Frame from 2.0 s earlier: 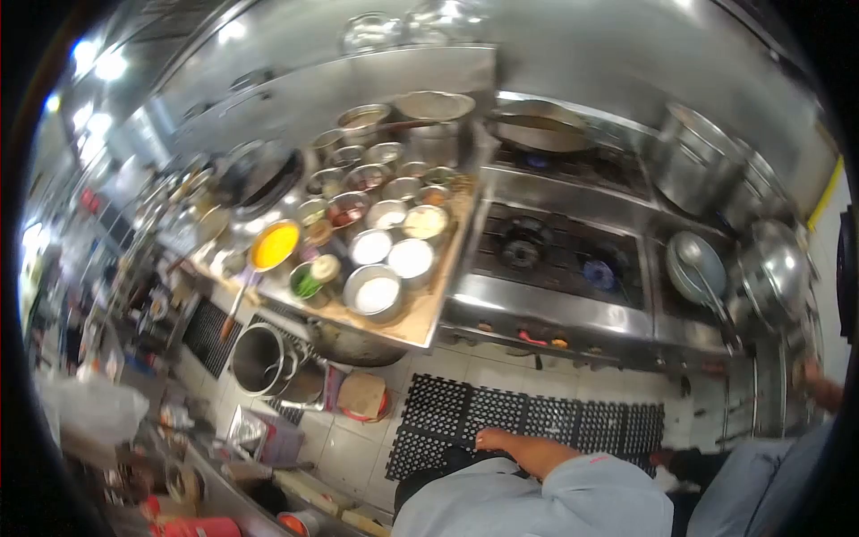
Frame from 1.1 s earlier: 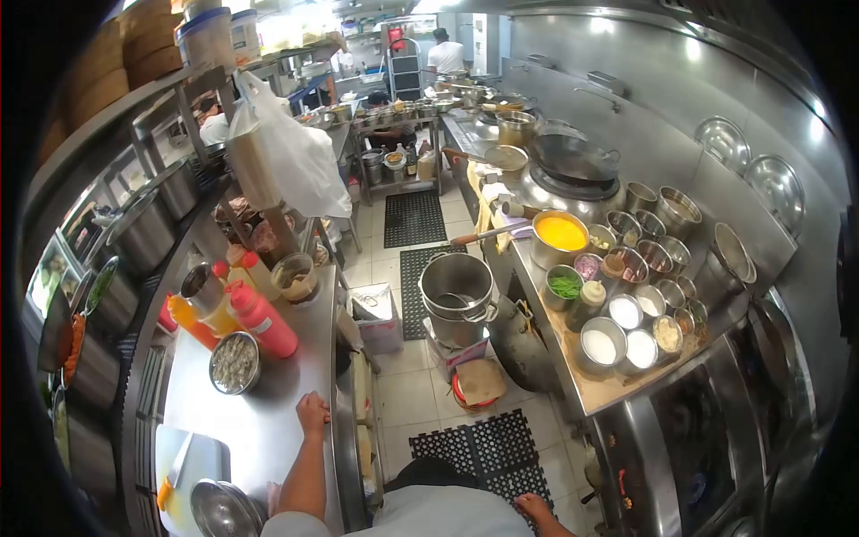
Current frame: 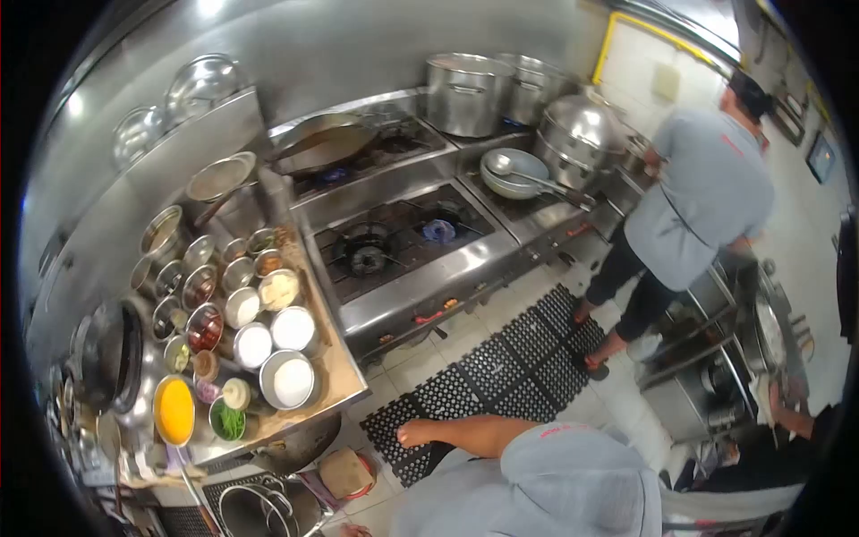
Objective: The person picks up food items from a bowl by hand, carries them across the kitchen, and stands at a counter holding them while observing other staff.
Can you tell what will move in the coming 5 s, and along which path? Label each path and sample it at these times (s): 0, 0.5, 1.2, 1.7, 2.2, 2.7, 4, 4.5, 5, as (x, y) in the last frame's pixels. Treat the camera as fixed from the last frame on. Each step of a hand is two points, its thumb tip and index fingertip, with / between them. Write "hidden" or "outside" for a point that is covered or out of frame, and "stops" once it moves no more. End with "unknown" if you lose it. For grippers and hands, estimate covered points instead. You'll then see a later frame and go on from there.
left hand: (341, 526)/(360, 531) (337, 480)/(353, 487) (355, 483)/(370, 486) outside outside outside outside outside outside
right hand: (404, 441)/(408, 439) (474, 399)/(480, 399) (452, 385)/(459, 384) (412, 426)/(417, 427) (369, 486)/(370, 483) (344, 465)/(344, 462) (367, 497)/(365, 493) (382, 485)/(380, 479) (368, 514)/(363, 510)

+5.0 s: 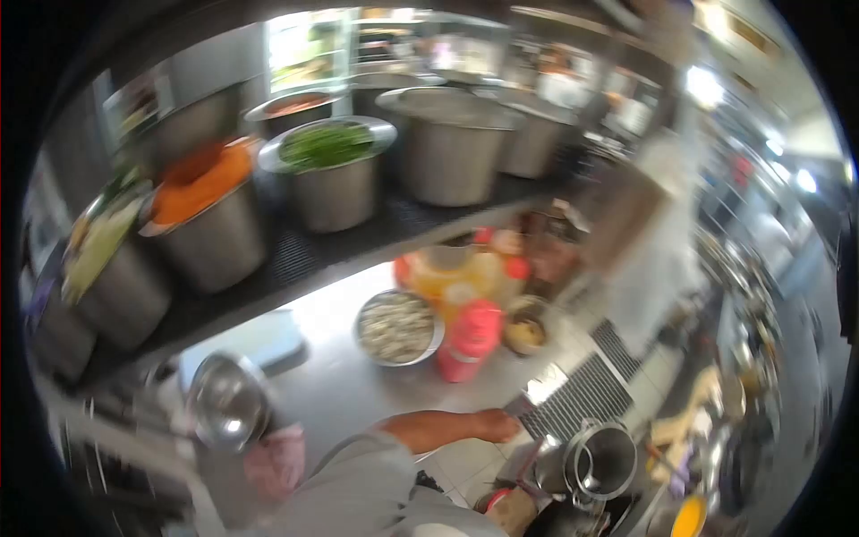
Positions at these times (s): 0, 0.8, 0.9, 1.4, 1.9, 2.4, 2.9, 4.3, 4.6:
yellowish-brown food morsels: hidden hidden hidden hidden (665, 513) (642, 499) hidden hidden hidden
left hand: (509, 435)/(508, 430) (496, 438)/(497, 432) (499, 439)/(498, 433) (501, 434)/(497, 430) (678, 530)/(665, 527) (654, 519)/(638, 518) (509, 437)/(503, 433) stops
right hand: (504, 530)/(507, 529) (502, 491)/(503, 492) (498, 498)/(502, 498) (502, 511)/(504, 511) outside outside outside (517, 533)/(512, 534) (529, 524)/(525, 522)

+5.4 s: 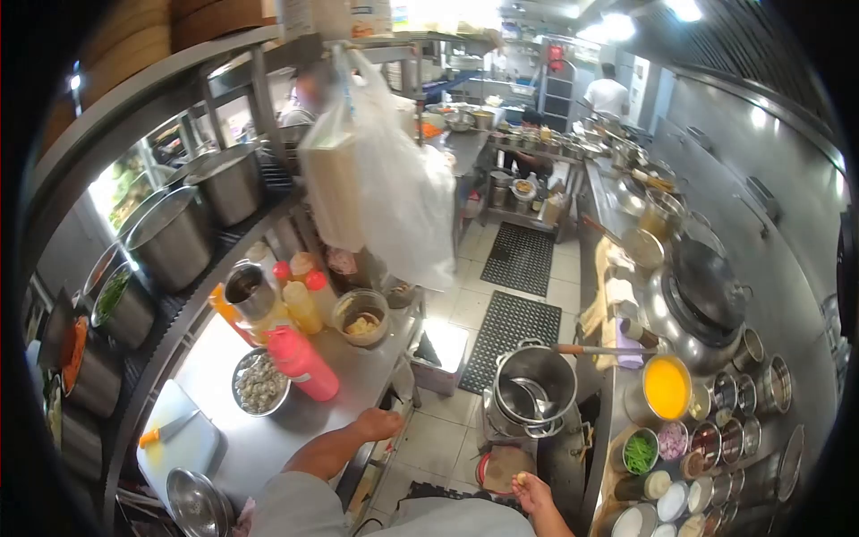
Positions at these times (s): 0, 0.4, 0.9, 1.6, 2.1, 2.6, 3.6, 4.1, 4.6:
small round golden food piece: (521, 477) (534, 460) (553, 416) (614, 495) hidden hidden hidden hidden hidden
right hand: (523, 473)/(520, 470) (537, 458)/(535, 455) (559, 417)/(560, 402) (626, 505)/(621, 484) (662, 528)/(654, 524) (518, 508)/(511, 506) (528, 482)/(522, 483) (528, 513)/(522, 515) (529, 518)/(529, 519)

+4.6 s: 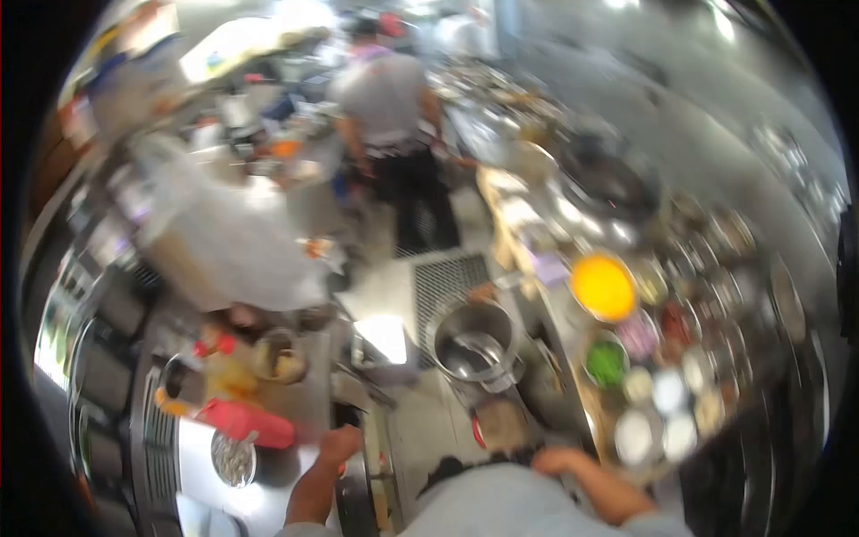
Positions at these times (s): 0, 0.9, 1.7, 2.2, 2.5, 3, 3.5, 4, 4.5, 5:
right hand: (529, 469)/(533, 469) (553, 401)/(558, 387) (549, 402)/(558, 394) stops

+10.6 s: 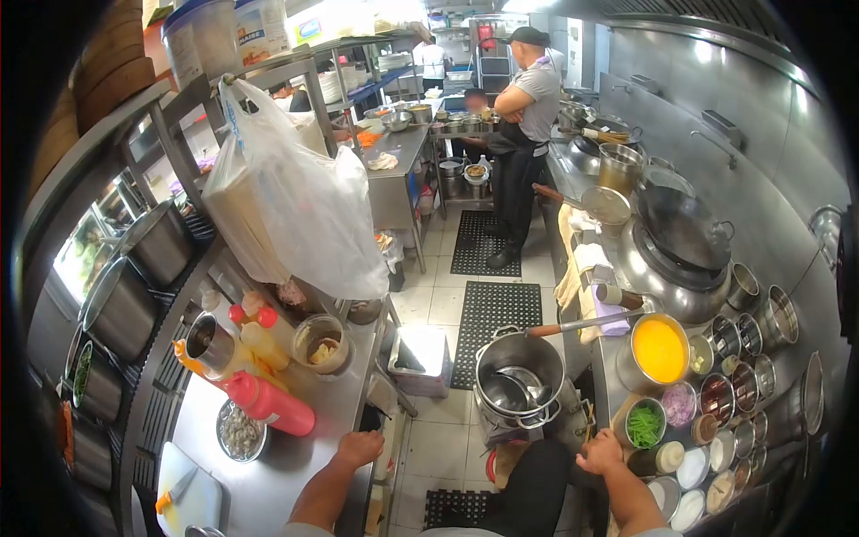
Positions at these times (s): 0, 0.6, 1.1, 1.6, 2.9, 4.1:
left hand: (378, 444)/(374, 442) (378, 442)/(373, 442) (379, 442)/(373, 441) (379, 442)/(372, 442) (377, 446)/(371, 443) (342, 435)/(346, 438)

